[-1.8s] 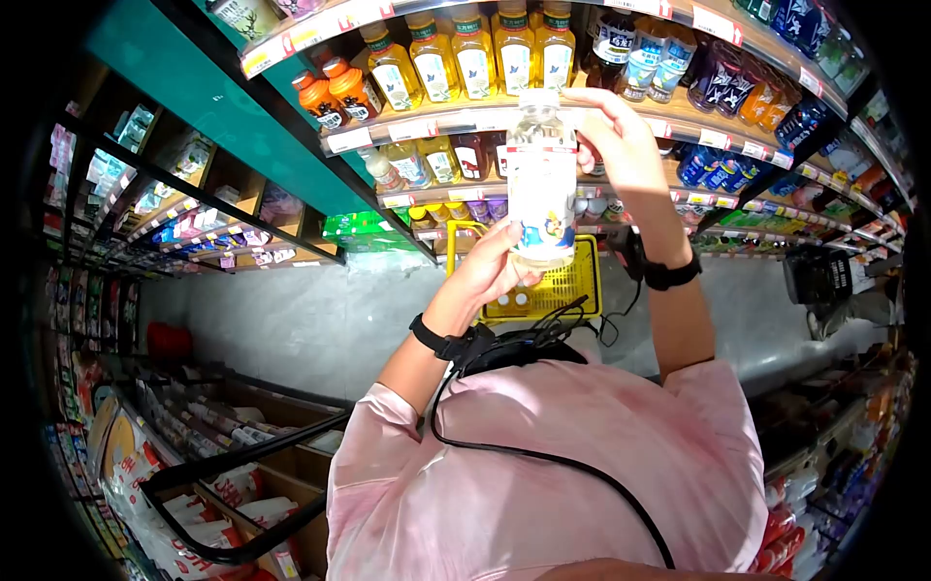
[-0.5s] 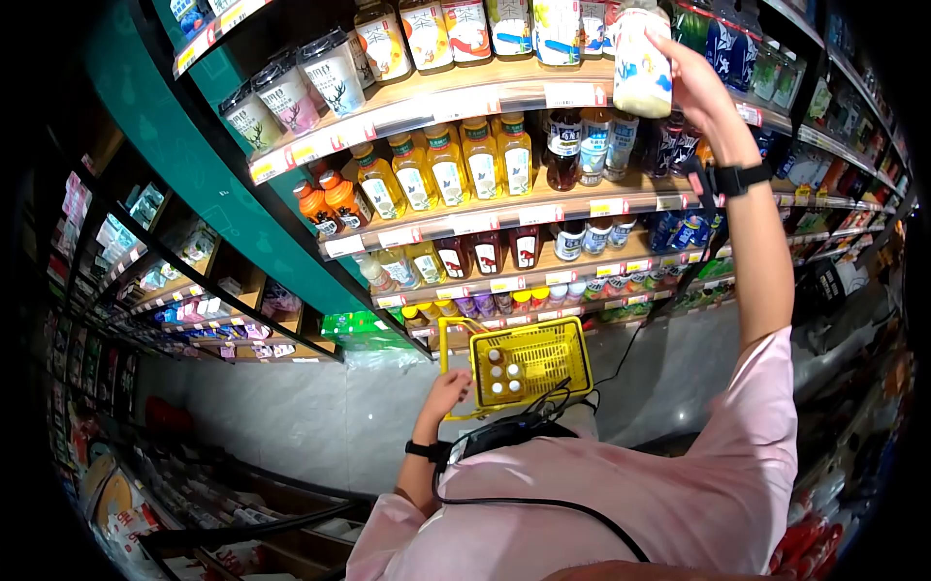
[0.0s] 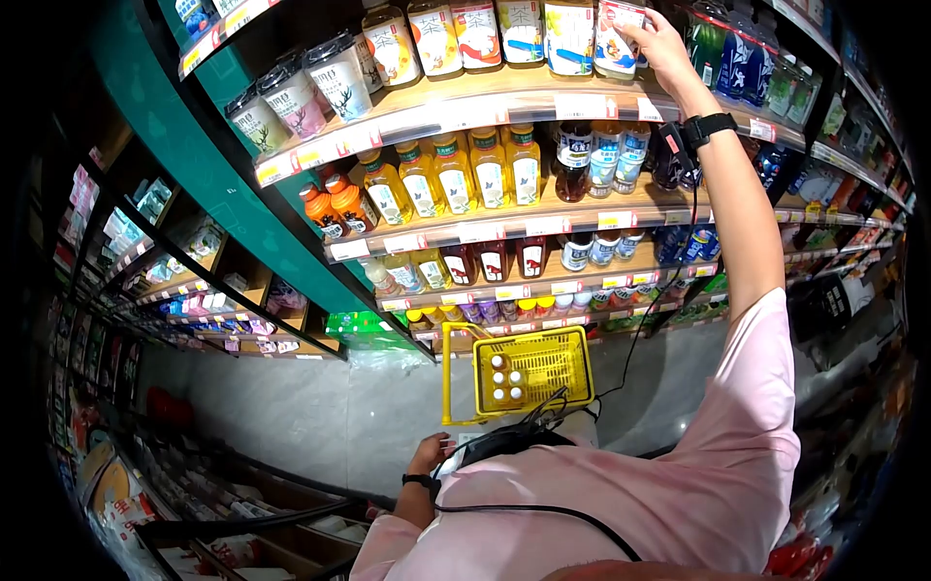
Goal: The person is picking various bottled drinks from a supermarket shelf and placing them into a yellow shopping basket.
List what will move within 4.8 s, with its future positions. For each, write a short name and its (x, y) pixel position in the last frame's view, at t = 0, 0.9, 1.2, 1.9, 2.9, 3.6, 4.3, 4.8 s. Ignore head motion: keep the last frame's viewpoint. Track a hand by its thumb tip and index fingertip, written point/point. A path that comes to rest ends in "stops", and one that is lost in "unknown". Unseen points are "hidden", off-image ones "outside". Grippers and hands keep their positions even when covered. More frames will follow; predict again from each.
clear bottle with red and blue fruit label: (618, 35) hidden hidden hidden (596, 64) stops
clear bottle with red and blue fruit label: (515, 378) (515, 378) (515, 378) (514, 370) (463, 300) (552, 221) (659, 43) (651, 63)
left hand: (444, 433)/(450, 433) (446, 473)/(446, 474) (455, 508)/(459, 508) (473, 510)/(477, 514) (437, 323)/(498, 312) (476, 347)/(483, 352) (431, 457)/(437, 461) (438, 463)/(444, 467)
right hand: (616, 19)/(623, 7) (528, 322)/(520, 306) (535, 392)/(535, 384) (512, 378)/(512, 365) (480, 309)/(482, 262) (565, 223)/(569, 185) (661, 21)/(658, 17) (657, 39)/(648, 29)

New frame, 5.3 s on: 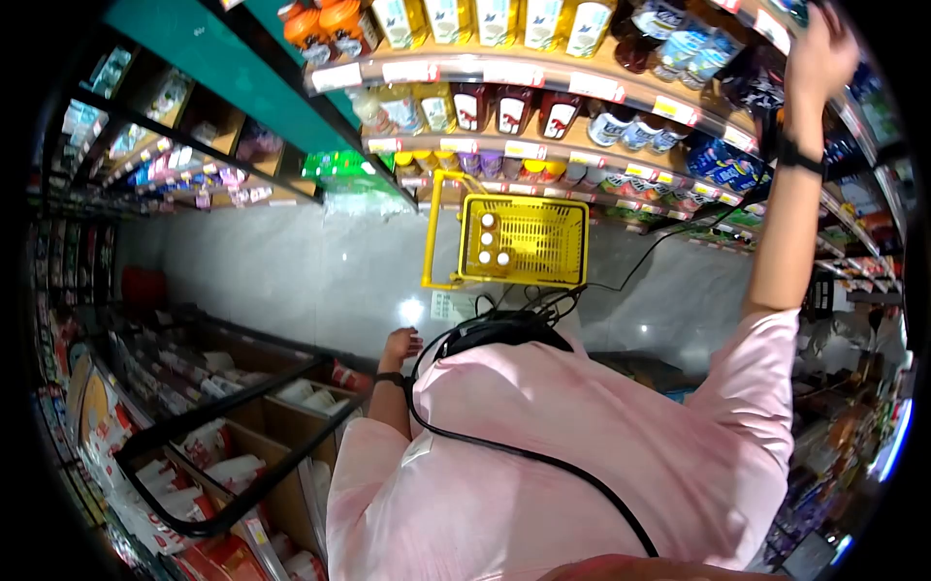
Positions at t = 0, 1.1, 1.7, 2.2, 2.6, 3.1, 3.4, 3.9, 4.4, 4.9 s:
yellow drink bottle with green fruit and blue label: (503, 260) (503, 259) (519, 216) (524, 174) (529, 169) (524, 156) (536, 104) hidden hidden outside
left hand: (413, 324)/(418, 327) (438, 412)/(443, 416) (441, 230)/(451, 216) (454, 216)/(537, 236) (449, 218)/(554, 222) (523, 246)/(513, 169) (517, 212)/(503, 140) (430, 251)/(441, 246) (419, 345)/(420, 340) (417, 346)/(424, 348)

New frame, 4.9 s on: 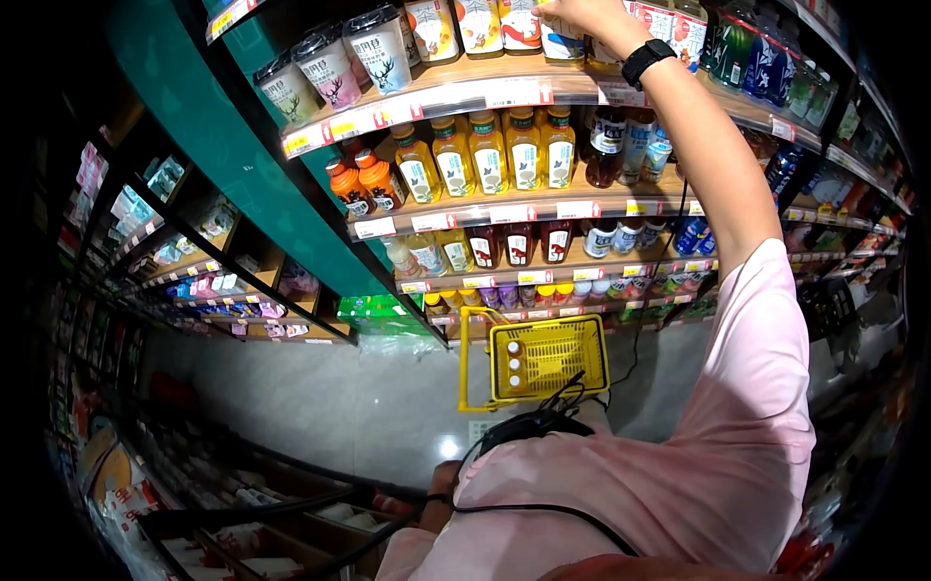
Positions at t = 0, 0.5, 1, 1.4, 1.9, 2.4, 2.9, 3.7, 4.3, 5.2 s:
yellow drink bottle with green fruit and blue label: (563, 29) (544, 5) stops
yellow drink bottle with yellow fruit label: (515, 381) (515, 381) (515, 381) (515, 381) (515, 379) (521, 348) (522, 317) (507, 303) (483, 280) (430, 20)
left hand: (459, 459)/(465, 461) (468, 463)/(473, 465) (467, 479)/(467, 480) (462, 475)/(468, 473) (487, 494)/(491, 496) (473, 403)/(469, 395) (500, 348)/(534, 324) (465, 334)/(529, 324) (438, 307)/(493, 297) (446, 399)/(437, 402)
right hand: outside (556, 4)/outside (536, 361)/(535, 346) (537, 388)/(536, 377) (514, 383)/(509, 374) (519, 352)/(515, 339) (504, 253)/(511, 251) (495, 292)/(494, 222) (486, 276)/(467, 195) outside

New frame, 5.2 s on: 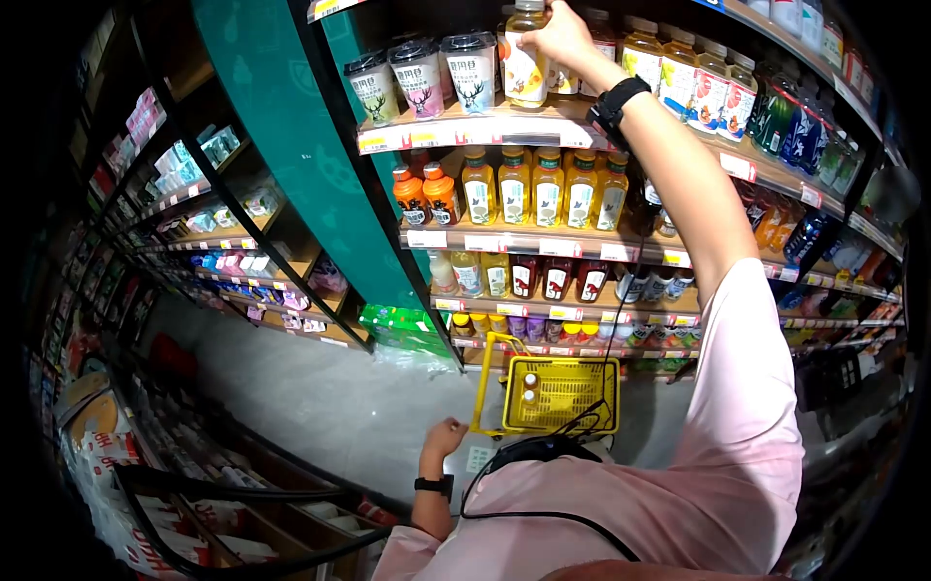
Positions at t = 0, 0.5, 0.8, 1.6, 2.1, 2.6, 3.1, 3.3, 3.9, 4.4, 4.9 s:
yellow drink bottle with yellow fruit label: (525, 57) (512, 61) (529, 89) stops
pale drink bottle with orange fruit label: (529, 395) (529, 395) (529, 395) (529, 395) (531, 396) (562, 338) (571, 291) (552, 270) (577, 269) (593, 271) (574, 275)
left hand: (465, 414)/(455, 417) (466, 484)/(465, 478) (469, 485)/(469, 490) (459, 510)/(462, 513) (478, 530)/(481, 536) (482, 421)/(477, 417) (560, 343)/(567, 321) (532, 317)/(565, 308) (543, 314)/(587, 306) (574, 322)/(569, 296) (555, 328)/(558, 298)
right hand: (527, 27)/(543, 1) (506, 40)/(523, 20) (532, 46)/(529, 25) (534, 401)/(531, 390) (529, 400)/(527, 388) (560, 325)/(569, 316) (590, 235)/(579, 232) (592, 235)/(579, 216) (602, 264)/(597, 222) (608, 261)/(609, 231) (592, 265)/(590, 231)

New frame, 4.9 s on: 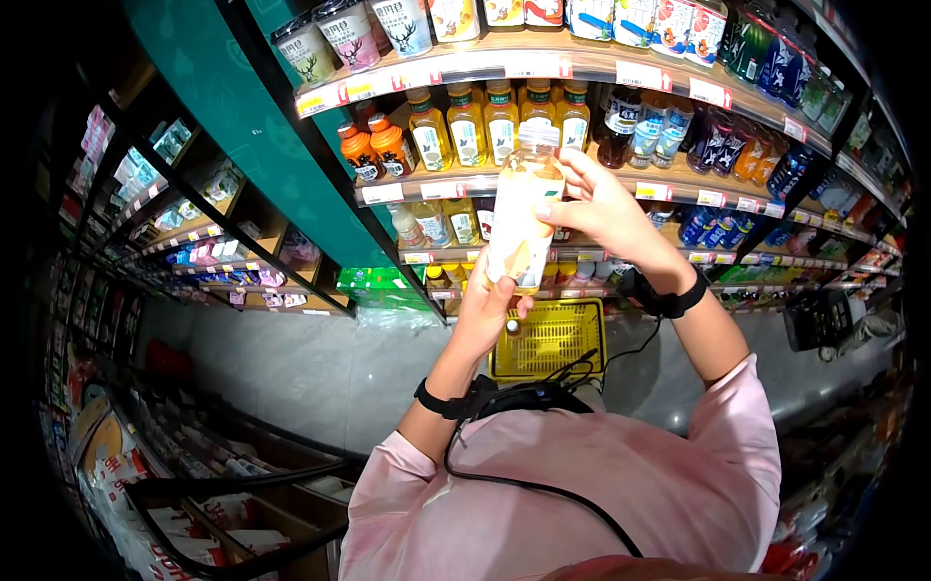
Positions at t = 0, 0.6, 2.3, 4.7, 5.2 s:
pale drink bottle with orange fruit label: (527, 212) (541, 85) hidden outside outside
amber tea bottle with red and white label: (512, 327) (512, 327) (512, 327) (537, 344) (555, 163)
left hand: (509, 273)/(516, 240) (467, 342)/(464, 344) (459, 451)/(459, 457) (461, 403)/(461, 408) (527, 197)/(562, 200)
right hand: (544, 199)/(541, 162) (554, 81)/(550, 45) (545, 280)/(536, 276) (540, 344)/(534, 329) (558, 87)/(551, 91)

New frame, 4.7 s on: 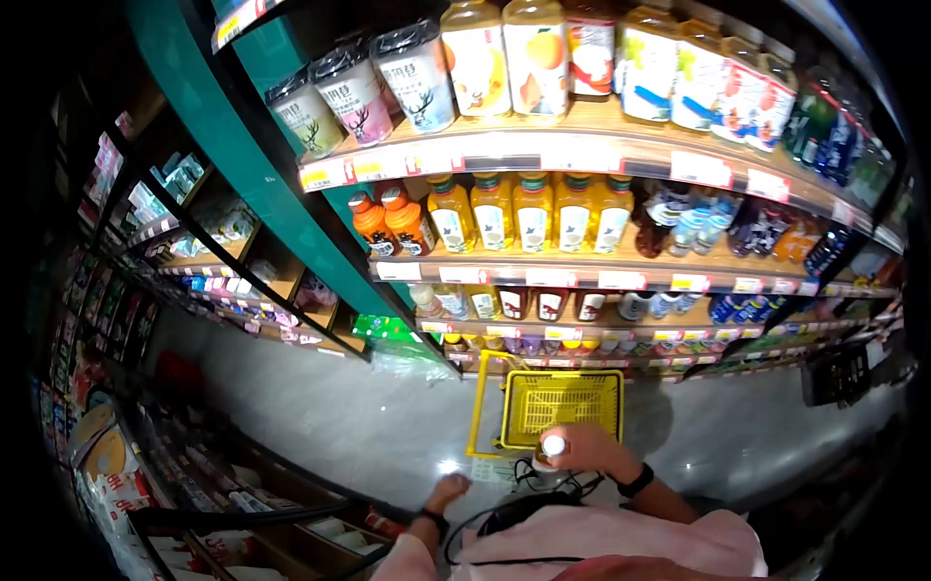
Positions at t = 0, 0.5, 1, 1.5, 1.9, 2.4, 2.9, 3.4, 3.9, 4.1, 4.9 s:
amber tea bottle with red and white label: (550, 455) (593, 305) (599, 314) (643, 239) (657, 69) (594, 58) (595, 63) (596, 75) stops
left hand: (469, 478)/(469, 481) (555, 352)/(594, 340) (536, 336)/(626, 355) (542, 372)/(563, 373) (450, 476)/(455, 475) (456, 506)/(460, 503) (458, 514)/(461, 514) (467, 514)/(468, 515) (520, 457)/(518, 460) (535, 467)/(533, 467) (636, 478)/(637, 477)
right hand: (553, 456)/(548, 439) (613, 240)/(600, 227) (641, 290)/(645, 220) (649, 290)/(736, 137) (656, 65)/(728, 5) (598, 48)/outside (628, 47)/outside (631, 438)/(635, 427) (651, 505)/(651, 505) (662, 481)/(657, 482) (702, 479)/(697, 478)

